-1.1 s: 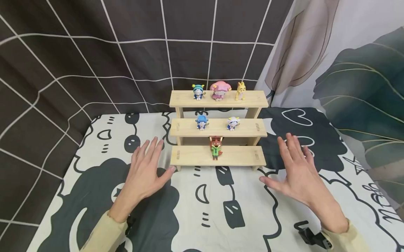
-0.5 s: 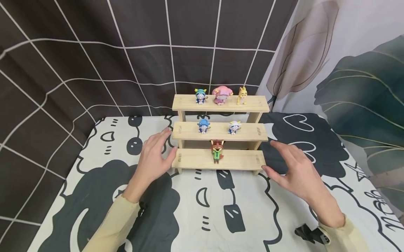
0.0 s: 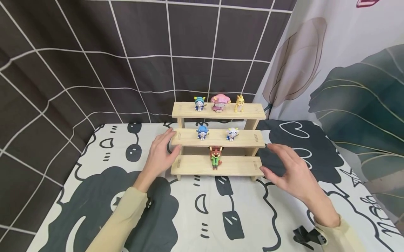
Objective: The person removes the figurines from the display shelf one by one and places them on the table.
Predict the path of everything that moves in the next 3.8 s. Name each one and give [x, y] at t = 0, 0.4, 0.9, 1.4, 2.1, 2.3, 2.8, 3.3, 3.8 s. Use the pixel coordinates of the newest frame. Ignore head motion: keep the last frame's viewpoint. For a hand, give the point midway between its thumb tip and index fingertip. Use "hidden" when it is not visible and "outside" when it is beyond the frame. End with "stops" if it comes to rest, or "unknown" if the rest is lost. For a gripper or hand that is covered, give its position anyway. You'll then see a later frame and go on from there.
right hand: [269, 157] [266, 151] [263, 144] [262, 134] [258, 111] [257, 107] [251, 101] [247, 100] [244, 101]

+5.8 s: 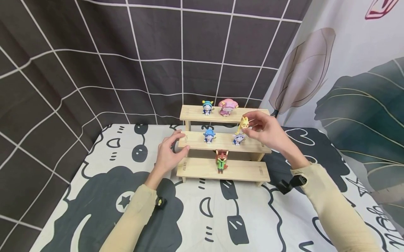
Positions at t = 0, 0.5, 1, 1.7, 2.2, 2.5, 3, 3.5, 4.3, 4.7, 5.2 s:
yellow rabbit figurine: [244, 125] [239, 136] [232, 150] [224, 163] [213, 175] [205, 182] [194, 192] [186, 198] [180, 200] stops
right hand: [247, 125] [242, 136] [236, 150] [227, 165] [215, 176] [208, 182] [196, 192] [187, 200] [181, 201] stops

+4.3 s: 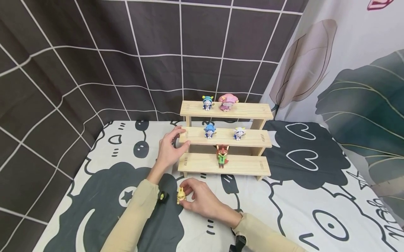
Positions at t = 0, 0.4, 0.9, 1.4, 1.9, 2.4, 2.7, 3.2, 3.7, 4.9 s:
right hand: [183, 196] [182, 198] [181, 198] [181, 199] [188, 193] [200, 178] [209, 168] [229, 142] [239, 125] [243, 105]

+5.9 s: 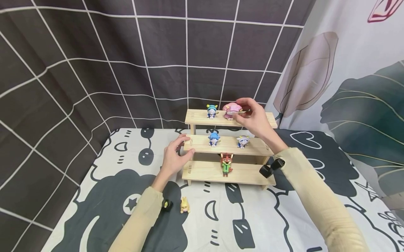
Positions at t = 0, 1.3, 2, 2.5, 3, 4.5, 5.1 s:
pink hooded figurine: [232, 111] [232, 110] [232, 112] [231, 115] [228, 120] [219, 152] [215, 165]
right hand: [239, 109] [236, 109] [235, 111] [235, 113] [231, 120] [221, 152] [218, 166]

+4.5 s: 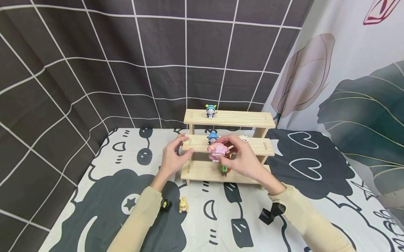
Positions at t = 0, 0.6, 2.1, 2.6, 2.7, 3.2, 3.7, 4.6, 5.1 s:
pink hooded figurine: [218, 151] [214, 164] [204, 191] [202, 198] [202, 198] [202, 200] [202, 202] stops
right hand: [220, 152] [217, 165] [207, 192] [204, 199] [204, 199] [204, 202] [204, 204] [203, 207] [203, 207]

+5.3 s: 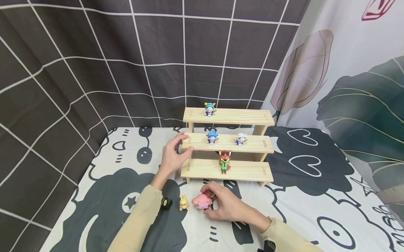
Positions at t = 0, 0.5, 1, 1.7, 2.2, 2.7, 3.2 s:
right hand: [205, 204] [213, 195] [222, 172] [227, 144] [228, 127] [227, 117] [223, 111]

